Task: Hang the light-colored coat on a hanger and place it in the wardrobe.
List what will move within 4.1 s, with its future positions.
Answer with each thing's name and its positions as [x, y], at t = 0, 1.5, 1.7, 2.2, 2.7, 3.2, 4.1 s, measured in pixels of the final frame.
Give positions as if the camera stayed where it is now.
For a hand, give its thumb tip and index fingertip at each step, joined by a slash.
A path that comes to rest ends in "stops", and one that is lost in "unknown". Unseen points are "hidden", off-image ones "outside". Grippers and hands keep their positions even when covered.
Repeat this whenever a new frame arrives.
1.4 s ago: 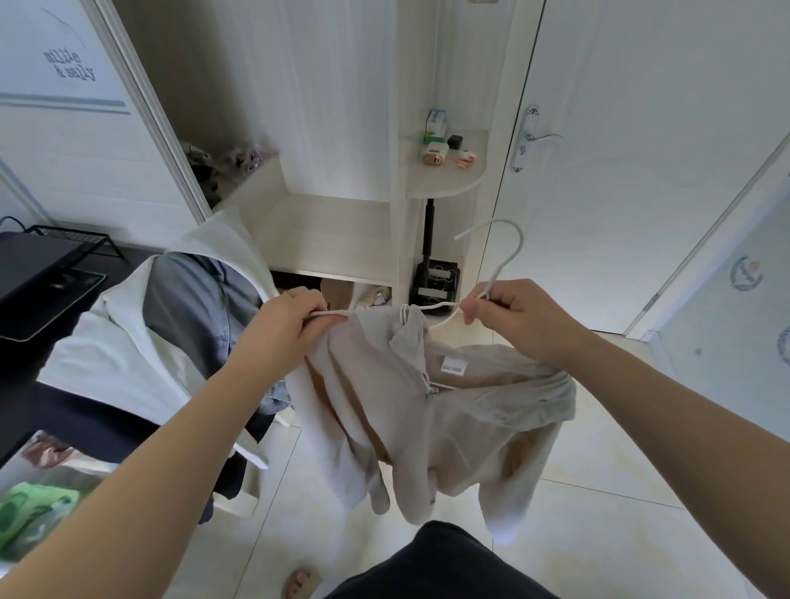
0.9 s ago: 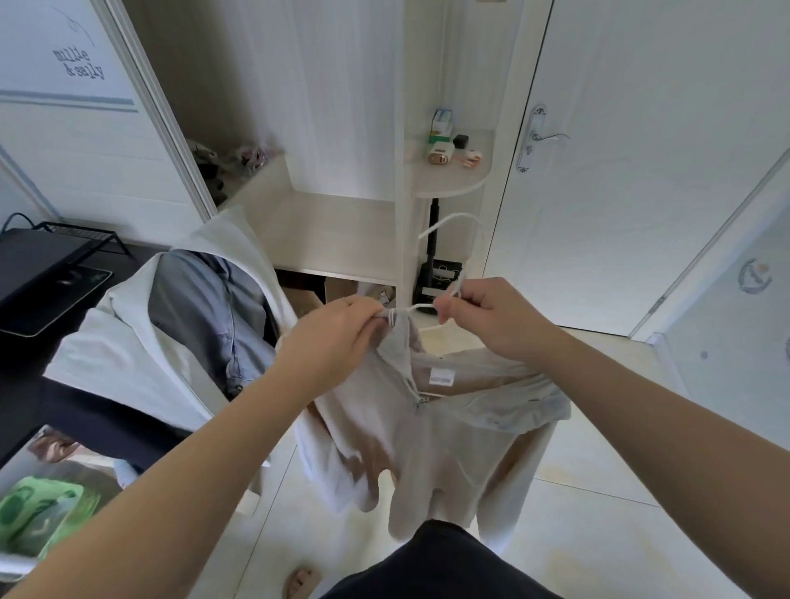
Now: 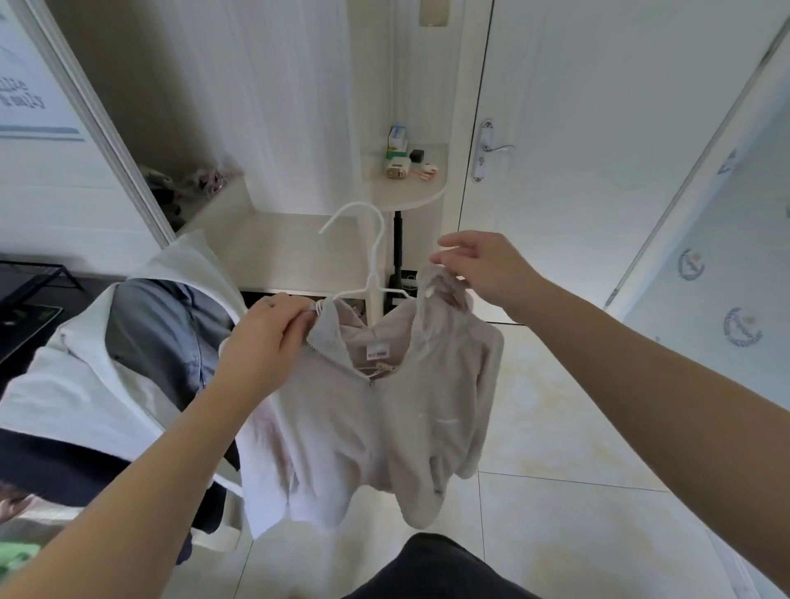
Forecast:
light beige hooded coat: [370, 414] [377, 314] [334, 259] [235, 100] outside outside outside
white wire hanger: [373, 296] [323, 138] [290, 84] outside outside outside outside
left hand: [304, 311]/[305, 330] [284, 158]/[294, 156] [258, 130]/[257, 115] [205, 16]/[193, 9] outside outside outside
right hand: [441, 253]/[432, 245] [418, 208]/[405, 212] [360, 157]/[352, 165] outside outside outside outside

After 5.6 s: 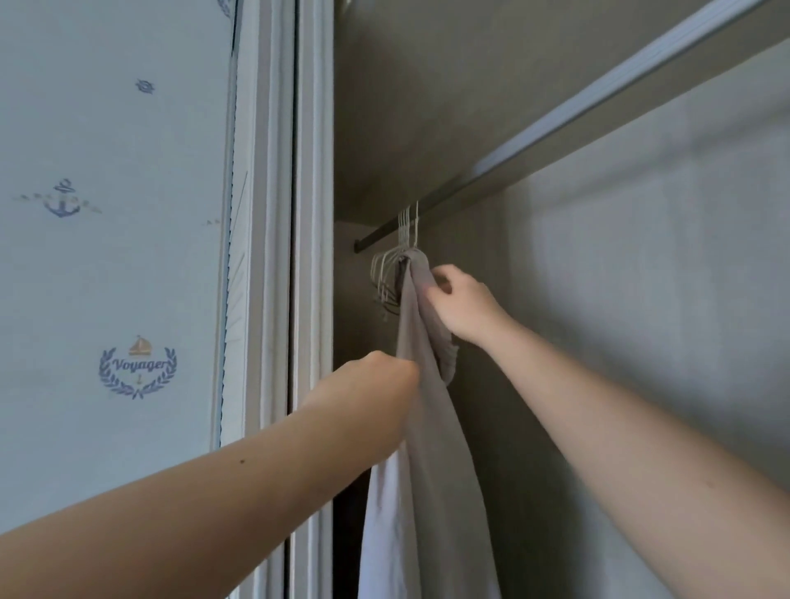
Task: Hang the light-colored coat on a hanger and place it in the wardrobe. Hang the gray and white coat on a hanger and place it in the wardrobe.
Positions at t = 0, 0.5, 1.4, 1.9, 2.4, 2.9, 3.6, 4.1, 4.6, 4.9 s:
light beige hooded coat: [426, 445] [455, 483] stops
white wire hanger: [415, 251] [387, 247] hidden hidden hidden hidden hidden hidden hidden hidden
left hand: [394, 401]/[406, 394] [360, 490]/[356, 372] unknown
right hand: [423, 279]/[430, 266] [399, 312]/[422, 254] unknown

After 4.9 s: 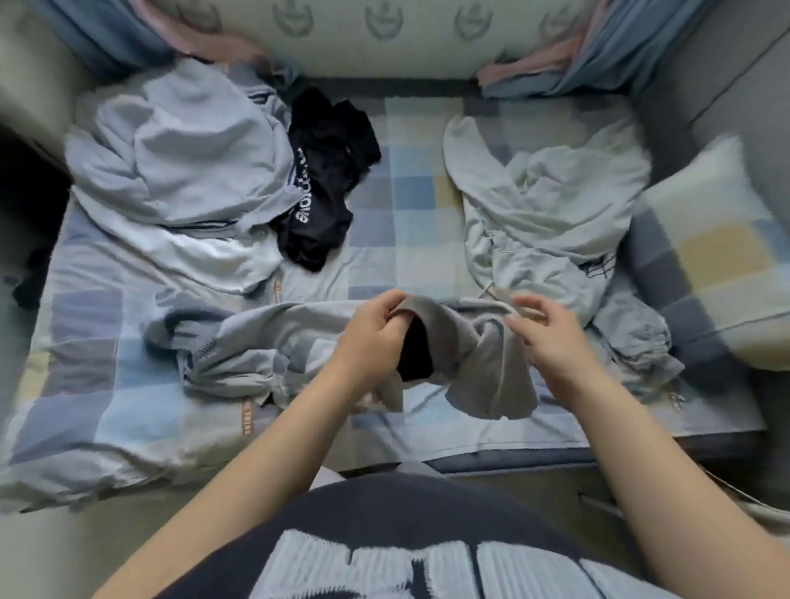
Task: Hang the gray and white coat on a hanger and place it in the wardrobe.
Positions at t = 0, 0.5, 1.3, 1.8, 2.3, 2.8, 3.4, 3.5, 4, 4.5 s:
gray and white coat: [358, 352] [307, 360] [412, 559] outside hidden hidden hidden hidden hidden hidden
left hand: [404, 314]/[422, 318] [358, 301]/[334, 315] [431, 513]/[456, 474] outside unknown
right hand: [503, 318]/[503, 304] [372, 345]/[369, 351] [647, 590]/[611, 573] outside outside unknown

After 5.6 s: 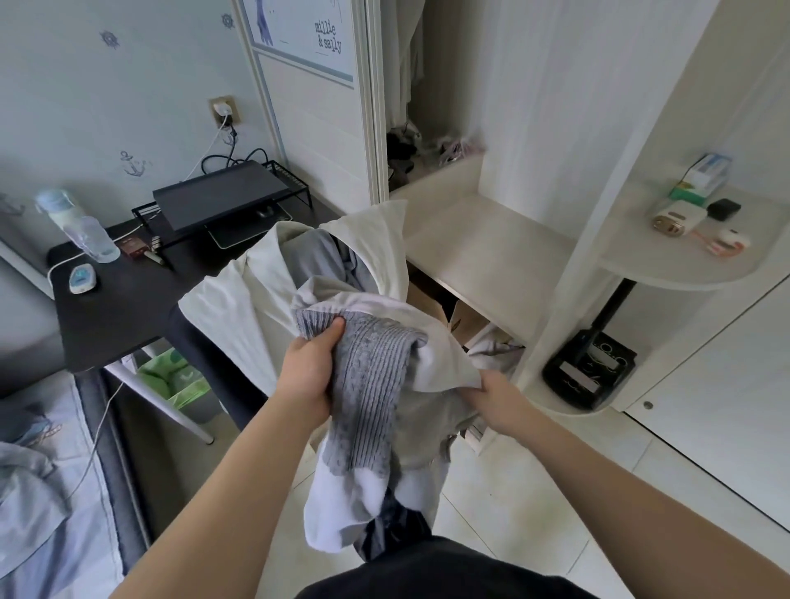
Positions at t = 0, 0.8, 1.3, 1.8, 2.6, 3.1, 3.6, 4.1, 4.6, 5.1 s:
gray and white coat: [383, 408] [452, 434] [414, 429] [436, 413] [430, 422] [385, 392] [399, 169] outside outside outside
left hand: [344, 322]/[348, 326] [377, 363]/[401, 345] [359, 370]/[380, 346] [368, 364]/[386, 352] [358, 363]/[374, 367] [322, 282]/[330, 294] [293, 62]/[294, 41] outside outside outside
right hand: [454, 383]/[452, 395] [458, 340]/[450, 318] [480, 342]/[457, 344] [426, 306]/[407, 304] [485, 337]/[465, 328] [477, 294]/[480, 284] outside outside outside outside

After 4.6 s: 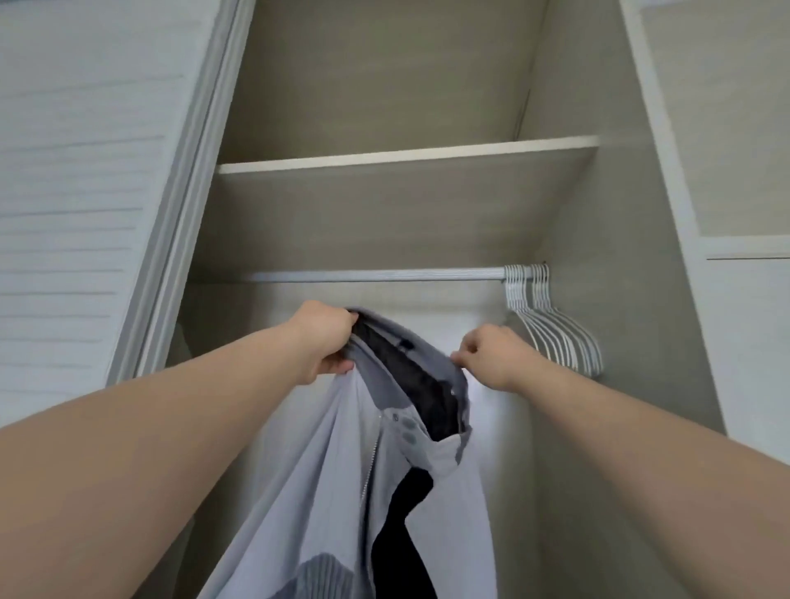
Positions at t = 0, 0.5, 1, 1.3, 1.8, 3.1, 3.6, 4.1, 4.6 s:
gray and white coat: [383, 475] [395, 453] [385, 447] [388, 460] outside hidden hidden hidden hidden
white wire hanger: hidden [521, 335] [511, 306] [500, 310] [543, 420] hidden hidden hidden hidden
left hand: [353, 318]/[355, 328] [380, 317]/[380, 324] [384, 314]/[377, 328] [392, 310]/[386, 320] [390, 406]/[392, 423] unknown
right hand: [456, 352]/[467, 367] [533, 321]/[528, 310] [535, 294]/[539, 289] [508, 298]/[505, 300] [514, 350]/[516, 363] unknown

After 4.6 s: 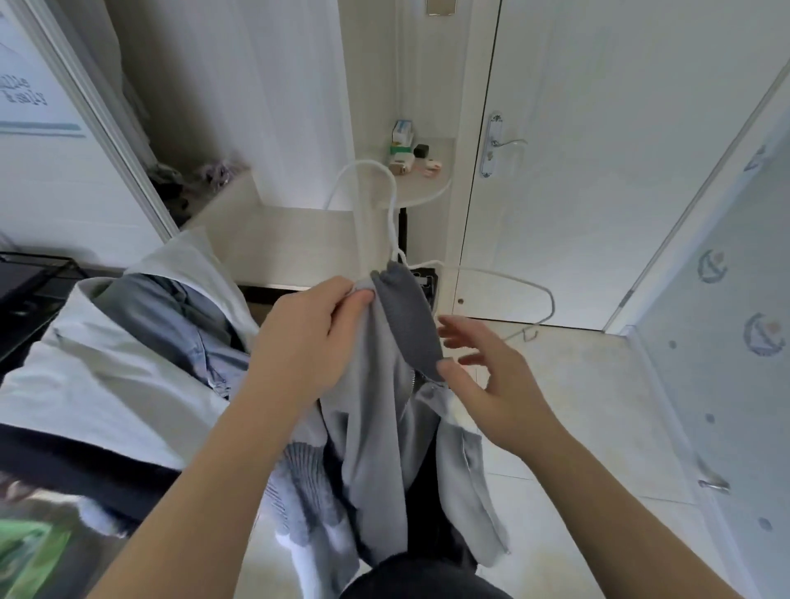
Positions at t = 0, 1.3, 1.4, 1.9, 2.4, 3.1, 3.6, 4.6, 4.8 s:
gray and white coat: [377, 438] [372, 490] [379, 491] [420, 443] [386, 456] [427, 451] [395, 454] [380, 443] [374, 429]
white wire hanger: [401, 278] [391, 380] [394, 366] [382, 312] [403, 338] [440, 328] [462, 349] [344, 320] [329, 307]
left hand: [363, 287]/[340, 325] [362, 389]/[339, 422] [365, 376]/[363, 411] [341, 339]/[340, 364] [359, 346]/[358, 359] [327, 390]/[300, 331] [255, 335]/[278, 341] [292, 337]/[295, 350] [284, 330]/[284, 346]
right hand: [443, 362]/[431, 331] [420, 381]/[424, 386] [384, 400]/[406, 400] [420, 340]/[412, 302] [410, 334]/[407, 351] [435, 303]/[466, 335] [458, 334]/[485, 365] [482, 384]/[506, 388] [493, 358]/[489, 366]

